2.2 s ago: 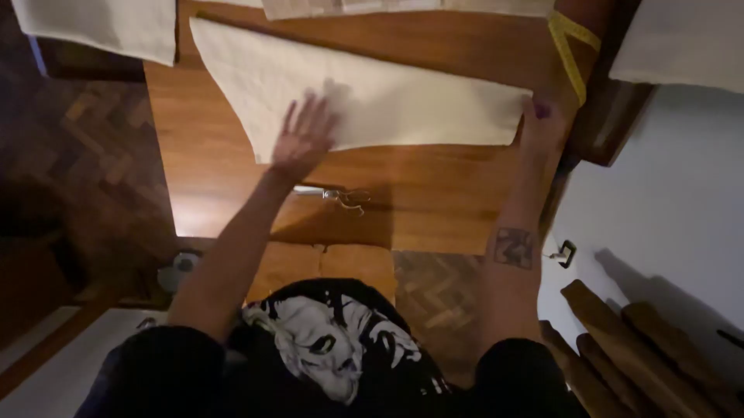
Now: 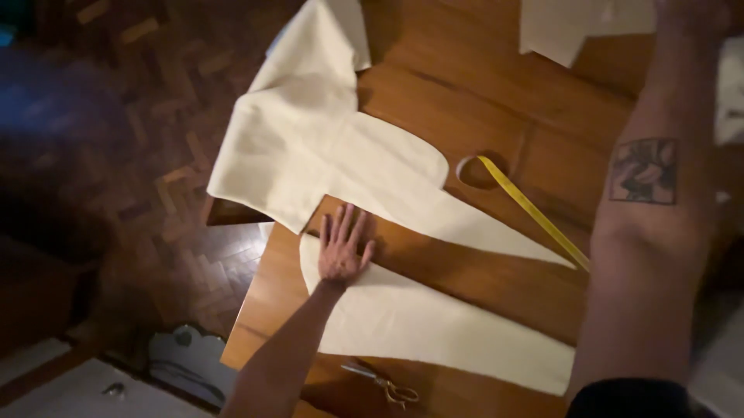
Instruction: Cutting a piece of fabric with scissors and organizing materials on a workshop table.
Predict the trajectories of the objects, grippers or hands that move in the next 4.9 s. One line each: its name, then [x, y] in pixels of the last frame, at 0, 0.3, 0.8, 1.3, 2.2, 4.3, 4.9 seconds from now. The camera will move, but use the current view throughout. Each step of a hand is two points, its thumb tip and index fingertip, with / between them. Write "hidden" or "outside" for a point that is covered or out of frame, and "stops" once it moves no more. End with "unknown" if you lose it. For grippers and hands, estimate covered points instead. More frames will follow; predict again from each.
large cream fabric sheet: [331, 139] [331, 139] [320, 162] [410, 216] [460, 221] outside outside
beige paper pattern: [587, 26] [568, 47] [568, 47] [568, 47] [568, 47] [568, 47] hidden
left hand: [373, 243]/[362, 212] [370, 246]/[359, 216] [278, 220]/[279, 201] [328, 260]/[339, 245] [267, 187]/[264, 178] outside outside
right hand: [520, 25]/outside [397, 169]/[392, 129] [421, 234]/[410, 229] outside [541, 330]/[598, 339] unknown

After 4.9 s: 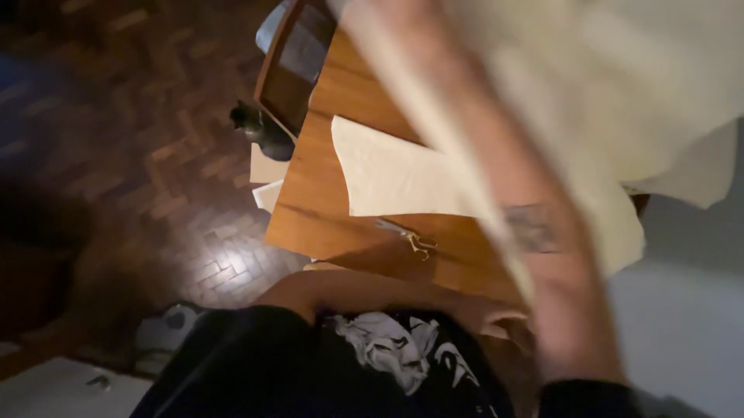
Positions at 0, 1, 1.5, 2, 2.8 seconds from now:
large cream fabric sheet: [593, 110] [391, 187] [387, 190] [383, 213] [368, 216]
left hand: [508, 342]/[525, 331] [341, 187]/[348, 161] [315, 195]/[319, 181] [244, 201]/[234, 190] [205, 201]/[201, 194]
right hand: [301, 15]/[309, 22] [492, 220]/[512, 195] [517, 283]/[520, 269] [550, 344]/[553, 339] [550, 259]/[559, 262]

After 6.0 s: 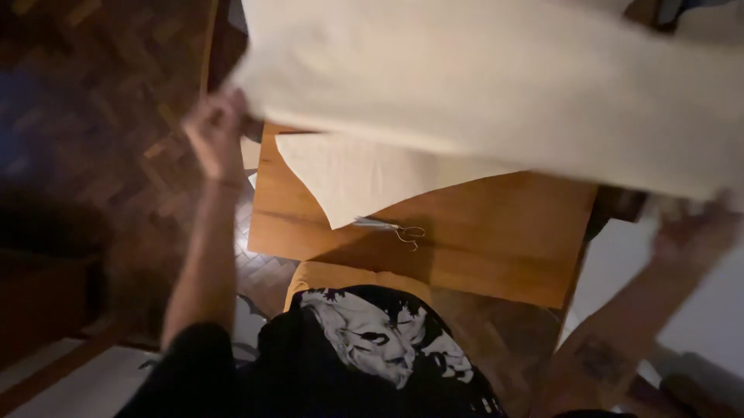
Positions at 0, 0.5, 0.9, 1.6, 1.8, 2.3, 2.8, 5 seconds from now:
cream sleeve-shaped fabric piece: [374, 176] [374, 176] [348, 204] [333, 229] [330, 227] [328, 219] [341, 222] hidden
large cream fabric sheet: [465, 81] [415, 120] [394, 128] [394, 128] [394, 128] [392, 106] [380, 117] [405, 119]
gold-handled scissors: [394, 229] [394, 229] [394, 229] [457, 239] [462, 245] stops
left hand: [237, 98]/[237, 112] [284, 165]/[278, 159] [336, 204]/[306, 198] [302, 224]/[281, 221] [307, 160]/[299, 139] [300, 204]/[279, 197] [322, 220]/[313, 239] unknown
right hand: [737, 186]/[729, 173] [574, 215]/[571, 201] [427, 221]/[438, 214] [469, 231]/[482, 230] [465, 191]/[495, 175] [387, 214]/[394, 189] [412, 196]/[411, 191] [279, 223]/[259, 227]

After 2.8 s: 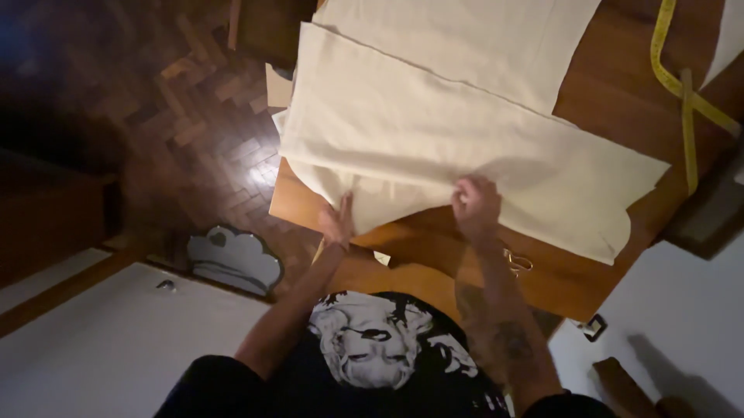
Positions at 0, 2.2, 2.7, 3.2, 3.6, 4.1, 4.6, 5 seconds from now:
cream sleeve-shaped fabric piece: [372, 202] hidden hidden [316, 60] [473, 122] [418, 163] [434, 160] [425, 183]
large cream fabric sheet: [453, 116] [473, 107] stops
right hand: [458, 191]/[459, 185] [310, 211]/[286, 208] [369, 157]/[320, 157] [541, 139]/[529, 121] [652, 193]/[646, 177] [526, 214]/[547, 209] [579, 211]/[606, 213] [554, 236]/[569, 237]

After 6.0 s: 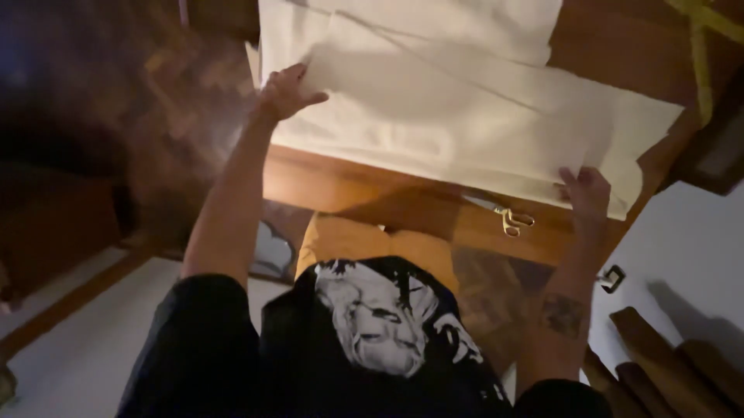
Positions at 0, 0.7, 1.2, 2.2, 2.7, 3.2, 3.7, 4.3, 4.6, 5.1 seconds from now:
cream sleeve-shaped fabric piece: [436, 107] [420, 124] [409, 123] [413, 130] [413, 130] [413, 130] [404, 133] [408, 128] stops
left hand: [325, 103]/[305, 75] [284, 137]/[273, 124] [275, 136]/[267, 122] [333, 147]/[324, 120] [392, 165]/[394, 115] [372, 150]/[364, 107] [288, 149]/[272, 139] [276, 140]/[267, 142] [275, 141]/[266, 141] [278, 145]/[272, 145]
right hand: [564, 172]/[568, 176] [575, 191]/[575, 199] [568, 194]/[572, 196] [532, 185]/[568, 175] [397, 122]/[408, 89] [353, 59]/[358, 33] [347, 79]/[355, 41] [364, 59]/[381, 51] [361, 57]/[373, 45] [349, 64]/[362, 24]

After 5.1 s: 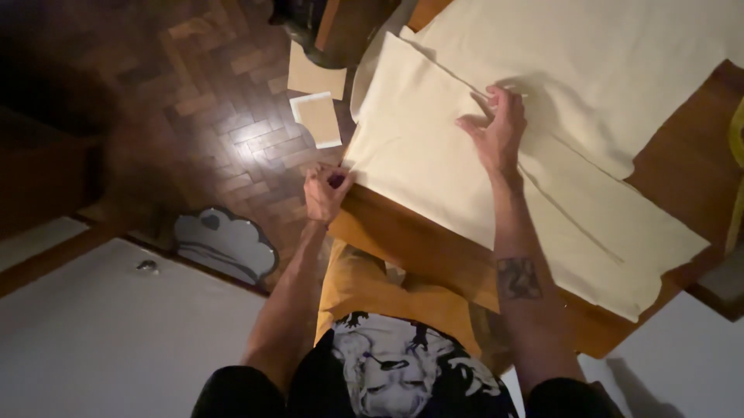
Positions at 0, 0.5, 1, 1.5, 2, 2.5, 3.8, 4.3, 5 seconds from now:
cream sleeve-shaped fabric piece: [482, 192] [484, 194] [484, 194] [484, 194] [498, 199] [509, 205] [496, 193] [475, 189] [473, 186]
left hand: [353, 177]/[344, 174] [411, 194]/[414, 165] [480, 243]/[503, 193] [517, 262]/[547, 237] [536, 274]/[570, 253] [541, 275]/[569, 245] [439, 126]/[434, 119] [359, 179]/[346, 166] [338, 170]/[330, 166]
right hand: [456, 122]/[487, 92] [447, 164]/[480, 128] [530, 251]/[563, 237] [604, 272]/[619, 278] [616, 270]/[623, 275] [560, 265]/[593, 245] [594, 271]/[605, 282] [585, 290]/[587, 293] [572, 307]/[580, 308]

